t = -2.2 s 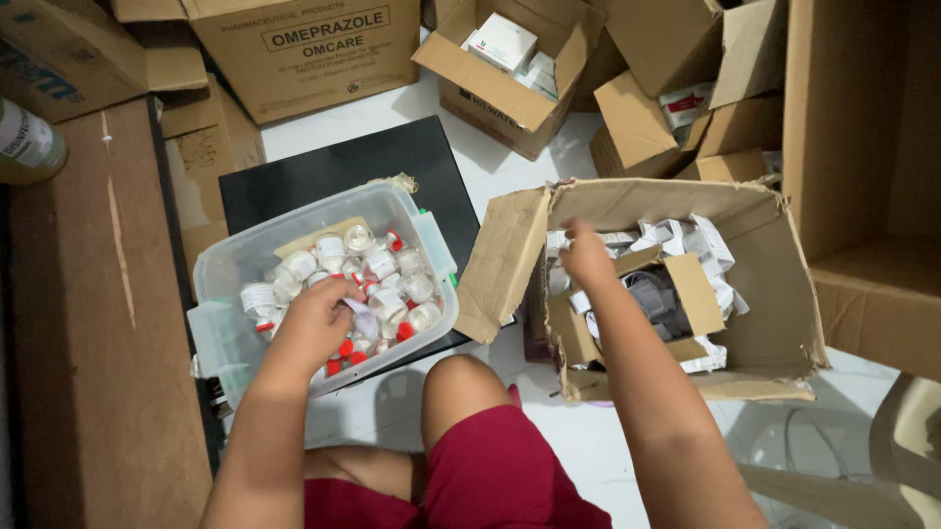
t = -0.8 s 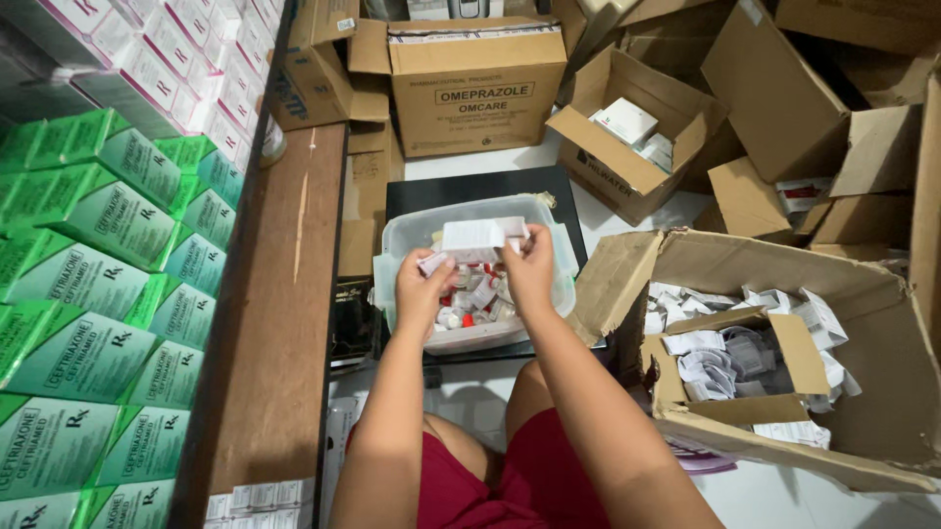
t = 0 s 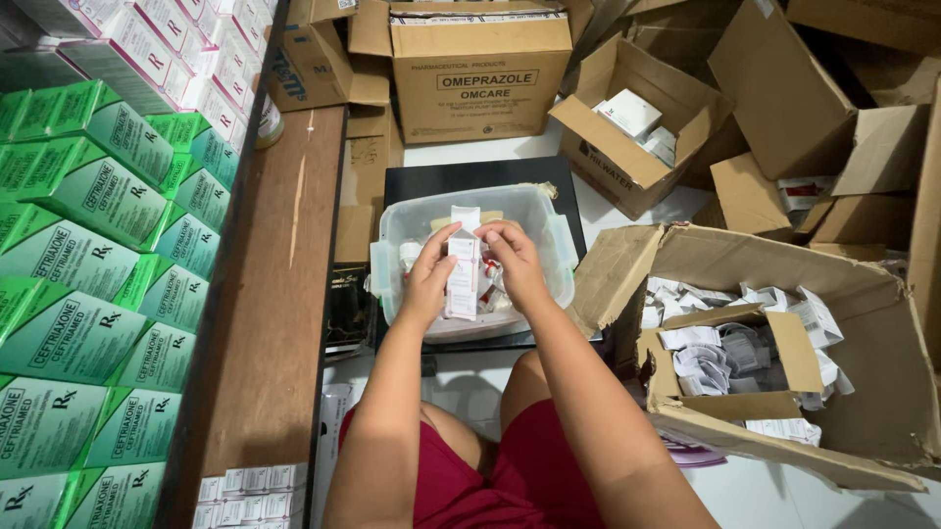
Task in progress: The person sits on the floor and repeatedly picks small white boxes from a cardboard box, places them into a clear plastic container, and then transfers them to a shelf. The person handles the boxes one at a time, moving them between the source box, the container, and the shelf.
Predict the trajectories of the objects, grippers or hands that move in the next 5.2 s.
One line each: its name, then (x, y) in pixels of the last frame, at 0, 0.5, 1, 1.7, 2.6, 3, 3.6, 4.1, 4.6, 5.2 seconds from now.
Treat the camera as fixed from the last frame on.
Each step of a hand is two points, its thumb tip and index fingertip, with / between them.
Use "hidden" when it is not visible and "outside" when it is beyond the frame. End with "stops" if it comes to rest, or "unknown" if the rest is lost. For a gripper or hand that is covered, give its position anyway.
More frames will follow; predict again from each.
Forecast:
small white medicine carton: (463, 273) (464, 283) (464, 285) (450, 265) (458, 256) (468, 244) (434, 245) (442, 243) (451, 246) (455, 248)
left hand: (459, 261)/(458, 225) (477, 277)/(464, 243) (481, 279)/(449, 239) (456, 258)/(437, 227) (471, 277)/(437, 236) (465, 262)/(450, 235) (427, 253)/(423, 236) (431, 245)/(438, 240) (441, 249)/(445, 249) (453, 250)/(438, 254)
right hand: (491, 236)/(479, 237) (481, 246)/(476, 247) (481, 244)/(476, 240) (488, 264)/(478, 222) (480, 248)/(467, 236) (480, 241)/(478, 249) (495, 294)/(476, 278) (495, 270)/(494, 264) (495, 291)/(499, 265) (502, 235)/(501, 210)

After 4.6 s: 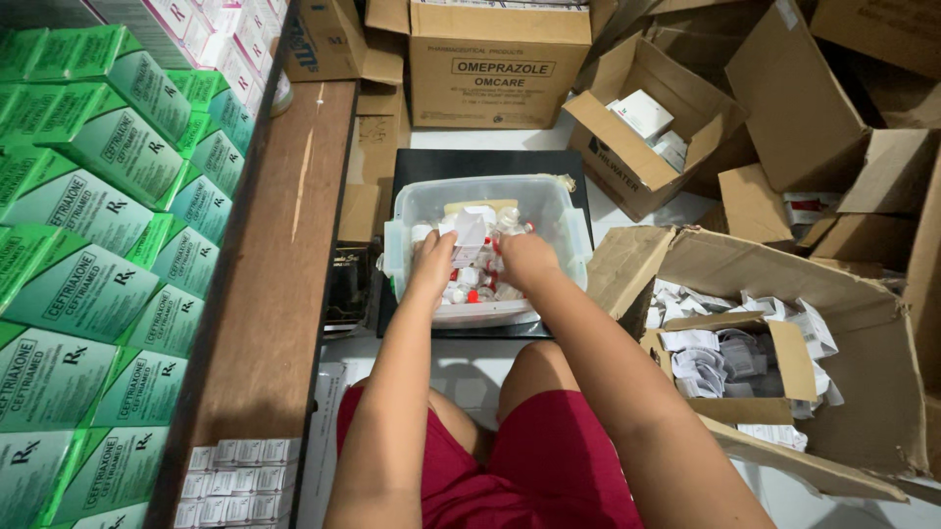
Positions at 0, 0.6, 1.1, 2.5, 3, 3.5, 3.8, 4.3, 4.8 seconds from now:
small white medicine carton: (460, 231) (464, 233) (463, 255) (473, 240) (479, 240) (473, 240) (471, 237) (393, 219) (244, 415)
glass vial with red cap: hidden (508, 215) (483, 232) (475, 236) hidden hidden hidden hidden hidden
left hand: (451, 234)/(453, 234) (462, 235)/(446, 238) (457, 242)/(466, 244) (476, 253)/(462, 221) (483, 260)/(477, 226) (482, 253)/(454, 216) (482, 252)/(465, 213) (413, 237)/(384, 212) (273, 414)/(254, 390)
right hand: (501, 280)/(507, 254) (514, 224)/(514, 199) (482, 250)/(490, 223) (472, 255)/(483, 226) (491, 230)/(494, 233) (490, 235)/(481, 223) (486, 240)/(479, 229) (464, 268)/(463, 239) (453, 263)/(459, 249)

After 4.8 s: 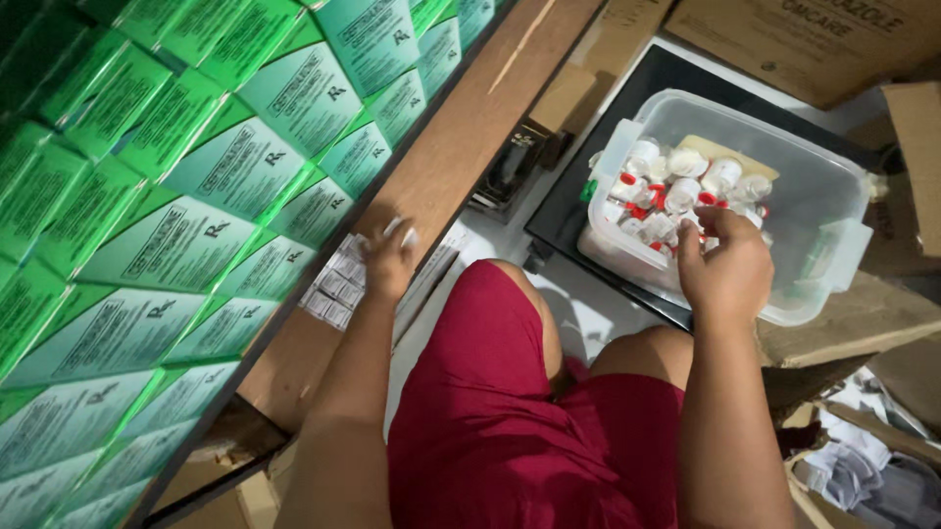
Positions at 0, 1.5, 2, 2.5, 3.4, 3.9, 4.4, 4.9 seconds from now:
small white medicine carton: (400, 235) (438, 269) stops
glass vial with red cap: hidden hidden hidden hidden (677, 194) (741, 206) (740, 211) (714, 243)
folded paper leaflet: hidden hidden hidden (912, 332) (702, 239) (728, 209) (726, 213) hidden
left hand: (410, 248)/(409, 219) (707, 255)/(720, 239) (685, 234)/(689, 221) (654, 241)/(682, 214) (670, 209)/(674, 186) (711, 208)/(724, 205) (730, 232)/(744, 187) (724, 266)/(731, 240)
right hand: (686, 227)/(701, 217) (849, 463)/(872, 458) (814, 498)/(844, 509) (910, 337)/(935, 356) (715, 260)/(711, 243) (749, 223)/(747, 204) (728, 230)/(762, 194) outside

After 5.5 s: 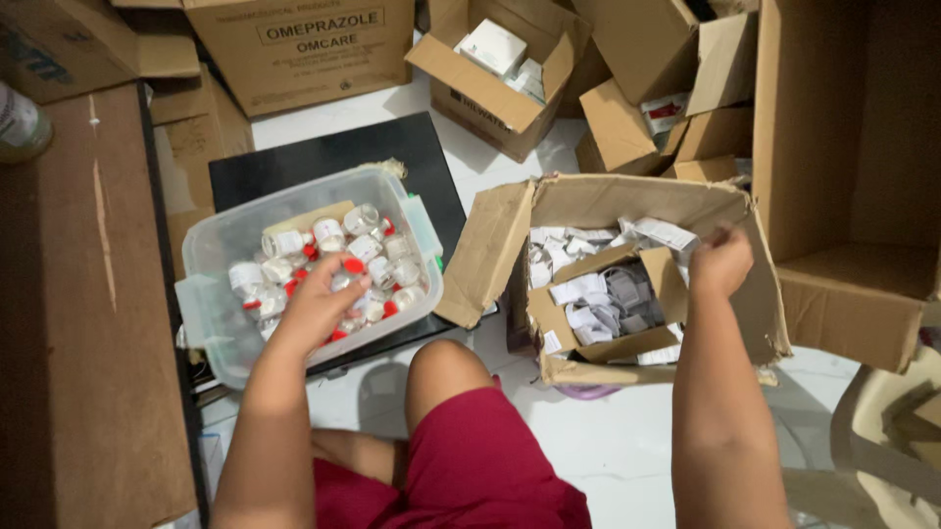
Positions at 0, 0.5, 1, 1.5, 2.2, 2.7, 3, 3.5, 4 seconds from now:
small white medicine carton: (666, 235) (660, 217) (670, 223) (653, 144) (329, 238) (332, 223) (348, 244) (353, 258) (348, 259)
glass vial with red cap: (347, 275) (329, 278) (335, 281) (318, 276) (296, 275) (290, 275) (310, 289) (313, 301) (316, 312)
left hand: (367, 283)/(364, 271) (356, 279)/(341, 274) (361, 281)/(349, 273) (353, 272)/(337, 274) (323, 267)/(276, 234) (322, 262)/(307, 257) (340, 279)/(313, 255) (345, 293)/(332, 271) (340, 295)/(326, 275)
right hand: (712, 239)/(721, 224) (683, 229)/(690, 220) (652, 222)/(652, 213) (656, 168)/(659, 159) (385, 188)/(371, 209) (374, 207)/(377, 190) (363, 216)/(364, 195) (361, 241)/(346, 200) (347, 255)/(338, 209)

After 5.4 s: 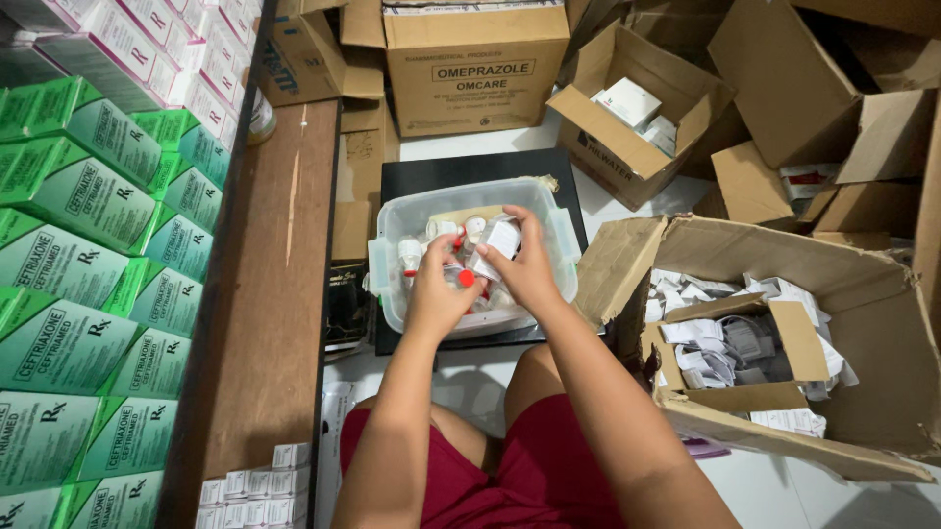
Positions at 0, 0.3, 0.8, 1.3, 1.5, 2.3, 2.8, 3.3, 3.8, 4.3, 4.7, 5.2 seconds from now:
small white medicine carton: (496, 247) (471, 238) (437, 229) (459, 223) (452, 222) (427, 247) (448, 252) (463, 264) (463, 256) (441, 246) (471, 259) (470, 264)
glass vial with red cap: (462, 279) (468, 282) (430, 261) (463, 265) (465, 269) (476, 247) (502, 225) (482, 254) hidden hidden hidden hidden
left hand: (486, 284)/(459, 239) (489, 297)/(456, 231) (455, 256)/(428, 231) (477, 284)/(435, 219) (458, 272)/(434, 219) (452, 262)/(437, 234) (470, 273)/(450, 237) (472, 284)/(456, 250) (477, 279)/(455, 249) (457, 267)/(438, 242) (481, 287)/(476, 241) (475, 276)/(457, 225)
right hand: (480, 252)/(506, 210) (471, 268)/(464, 242) (460, 274)/(472, 260) (462, 267)/(472, 256) (461, 274)/(468, 255) (498, 232)/(487, 232) (491, 237)/(500, 212) (480, 255)/(475, 247) (469, 267)/(470, 258) (452, 298)/(454, 242) (497, 236)/(493, 219) (489, 243)/(482, 239)

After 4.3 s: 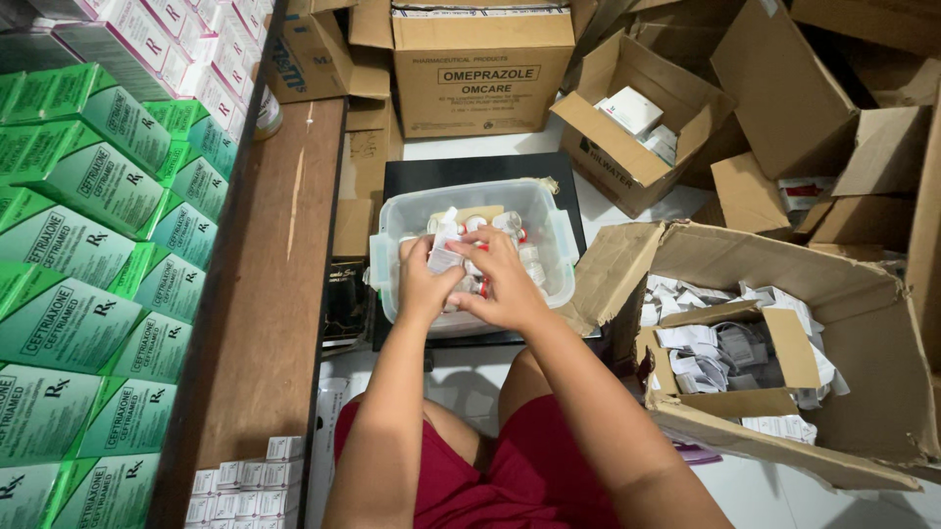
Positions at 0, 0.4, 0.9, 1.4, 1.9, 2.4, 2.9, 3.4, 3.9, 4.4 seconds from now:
small white medicine carton: (445, 247) (475, 260) (473, 265) (471, 259) (361, 334) (247, 428) (254, 450) stops
small cardboard box of leaflets: (728, 357) (728, 357) (728, 357) (728, 357) (728, 357) (728, 357) (728, 357) (728, 357) (735, 342) (713, 322)
left hand: (460, 268)/(442, 243) (483, 289)/(480, 243) (477, 277)/(462, 227) (475, 265)/(475, 237) (379, 346)/(335, 349) (251, 429)/(235, 415) (332, 366)/(317, 350) (498, 279)/(496, 266) stops
right hand: (455, 297)/(459, 242) (500, 239)/(497, 222) (493, 246)/(485, 241) (475, 261)/(477, 244) (486, 242)/(490, 237) (482, 237)/(485, 233) (477, 264)/(481, 245) (710, 315)/(762, 283) (796, 349)/(801, 376) (750, 330)/(776, 326)

